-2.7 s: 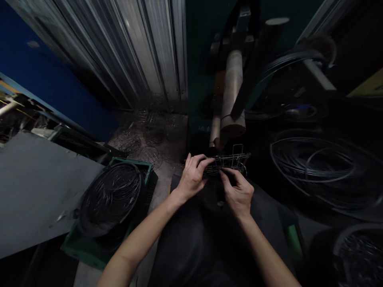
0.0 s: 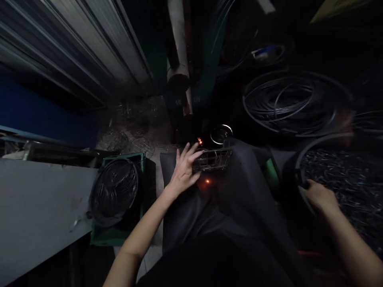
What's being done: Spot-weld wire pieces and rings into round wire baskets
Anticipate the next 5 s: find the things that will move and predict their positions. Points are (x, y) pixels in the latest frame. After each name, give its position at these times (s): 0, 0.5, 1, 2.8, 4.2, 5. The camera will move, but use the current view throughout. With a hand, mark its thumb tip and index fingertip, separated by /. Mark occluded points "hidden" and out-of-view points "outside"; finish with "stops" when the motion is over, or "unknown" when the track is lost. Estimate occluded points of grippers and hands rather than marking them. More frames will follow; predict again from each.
round wire basket: (212, 159) (208, 164) (210, 173) (229, 186) (211, 162) (211, 161)
short wire piece: hidden hidden hidden (272, 187) (251, 166) (223, 155)
left hand: (201, 172)/(202, 154) (191, 177)/(187, 161) (219, 192)/(232, 185) (250, 215)/(245, 195) (190, 174)/(185, 152) (198, 170)/(195, 154)

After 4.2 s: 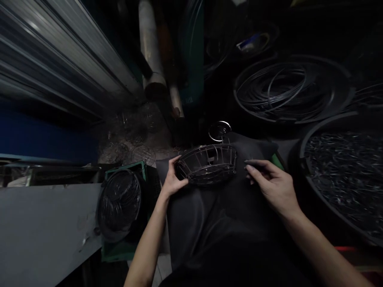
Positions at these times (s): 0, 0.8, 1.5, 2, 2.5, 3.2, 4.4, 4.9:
round wire basket: (207, 163) (206, 163) (207, 166) (209, 165) (210, 165) (210, 166) (194, 150) (188, 138)
short wire piece: (247, 163) (215, 155) (206, 162) (243, 111) (247, 146) (215, 160) (197, 149) (188, 141)
left hand: (188, 179)/(179, 157) (194, 173)/(189, 158) (195, 175)/(191, 156) (195, 173)/(189, 154) (199, 174)/(200, 150) (198, 177)/(199, 158) (184, 165)/(183, 150) (180, 155)/(175, 141)
right hand: (246, 167)/(245, 162) (217, 159)/(220, 164) (209, 162)/(212, 167) (245, 118)/(246, 120) (257, 149)/(253, 147) (215, 167)/(219, 169) (197, 156)/(199, 154) (192, 147)/(192, 145)

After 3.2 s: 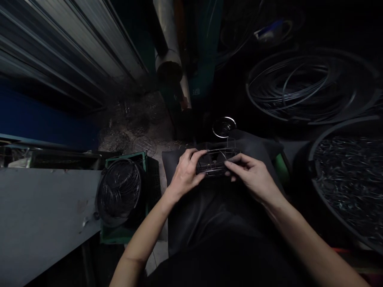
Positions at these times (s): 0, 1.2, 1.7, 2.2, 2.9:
round wire basket: (215, 162) (201, 143) (195, 130) (189, 122) (187, 116)
short wire piece: (223, 156) (205, 143) (196, 133) (189, 125) (185, 119)
left hand: (202, 172)/(205, 152) (188, 158)/(189, 142) (185, 148)/(182, 133) (181, 139)/(175, 125) (178, 131)/(172, 117)
right hand: (223, 163)/(226, 165) (204, 150)/(206, 148) (199, 141)/(199, 138) (192, 132)/(192, 130) (188, 125)/(188, 123)

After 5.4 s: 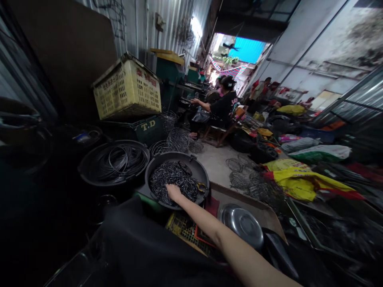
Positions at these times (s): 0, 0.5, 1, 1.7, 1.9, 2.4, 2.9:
right hand: (165, 194)/(167, 189) (175, 183)/(176, 180) (127, 226)/(127, 224) outside outside outside outside

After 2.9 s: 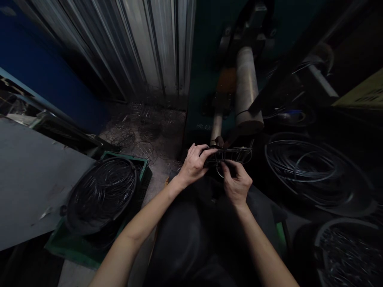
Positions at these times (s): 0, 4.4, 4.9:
round wire basket: (225, 157) hidden (228, 178)
right hand: (224, 164)/(223, 162) (282, 242)/(271, 235) (233, 184)/(232, 185)

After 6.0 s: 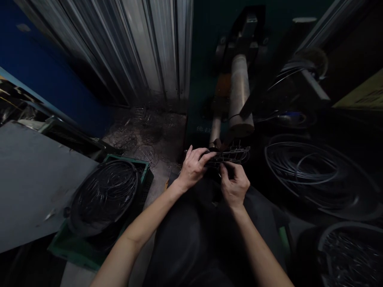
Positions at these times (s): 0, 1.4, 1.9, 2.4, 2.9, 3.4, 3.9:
round wire basket: (223, 157) (216, 155) (217, 168) (222, 171) (218, 169) (221, 162) (224, 159)
short wire piece: hidden hidden hidden hidden (225, 173) (221, 164) (221, 160)
left hand: (204, 164)/(213, 153) (199, 162)/(193, 145) (191, 174)/(195, 157) (197, 175)/(208, 159) (197, 174)/(214, 161) (203, 168)/(214, 155) (204, 164)/(213, 152)
right hand: (223, 166)/(222, 164) (306, 215)/(307, 210) unknown

